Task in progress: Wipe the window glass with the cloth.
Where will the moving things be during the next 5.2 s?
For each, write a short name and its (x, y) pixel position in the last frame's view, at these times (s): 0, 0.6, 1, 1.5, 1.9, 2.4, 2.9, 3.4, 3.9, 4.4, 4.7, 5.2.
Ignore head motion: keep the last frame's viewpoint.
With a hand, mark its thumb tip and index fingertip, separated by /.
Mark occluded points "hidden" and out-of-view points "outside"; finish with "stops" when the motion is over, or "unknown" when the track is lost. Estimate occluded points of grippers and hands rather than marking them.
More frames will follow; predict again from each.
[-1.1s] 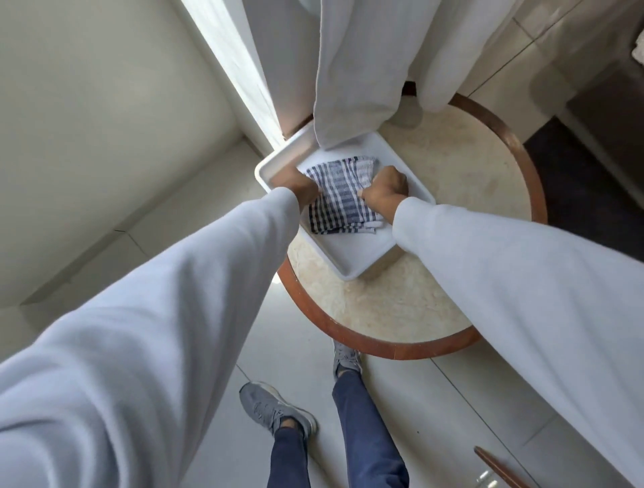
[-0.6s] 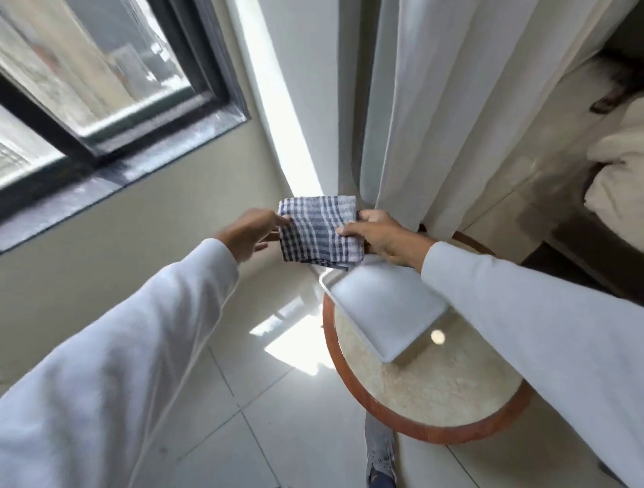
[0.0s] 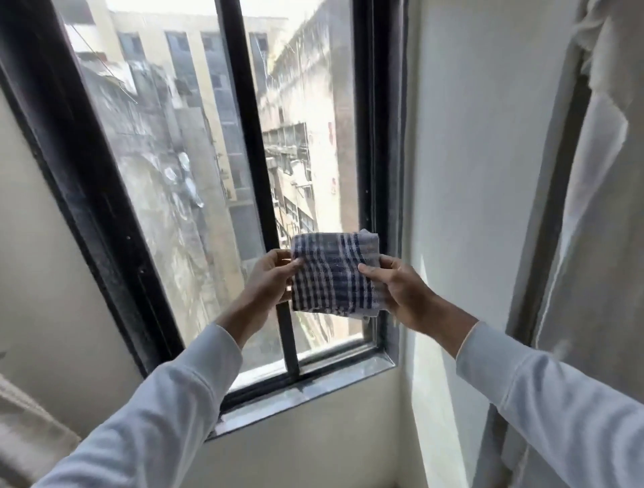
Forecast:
dark blue and white checkered cloth: (335, 273) (214, 162) (171, 221) (185, 216) (181, 187) (181, 200) (308, 168) (312, 134) (300, 175) (319, 159) (299, 151) (259, 179)
left hand: (301, 259)/(302, 262) (127, 163)/(106, 152) (114, 137)/(74, 107) (111, 138)/(71, 106) (117, 140)/(77, 107) (125, 140)/(77, 107) (262, 138)/(247, 102) (262, 138)/(248, 104) (263, 139)/(248, 105) (266, 143)/(252, 105) (276, 121)/(290, 148) (213, 144)/(223, 167)
right hand: (362, 270)/(353, 264) (227, 186)/(214, 154) (177, 228)/(137, 220) (184, 225)/(156, 210) (174, 203)/(153, 184) (178, 204)/(162, 206) (293, 184)/(289, 159) (301, 144)/(294, 122) (282, 189)/(286, 164) (322, 168)/(313, 149) (309, 130)/(288, 132) (275, 168)/(265, 166)

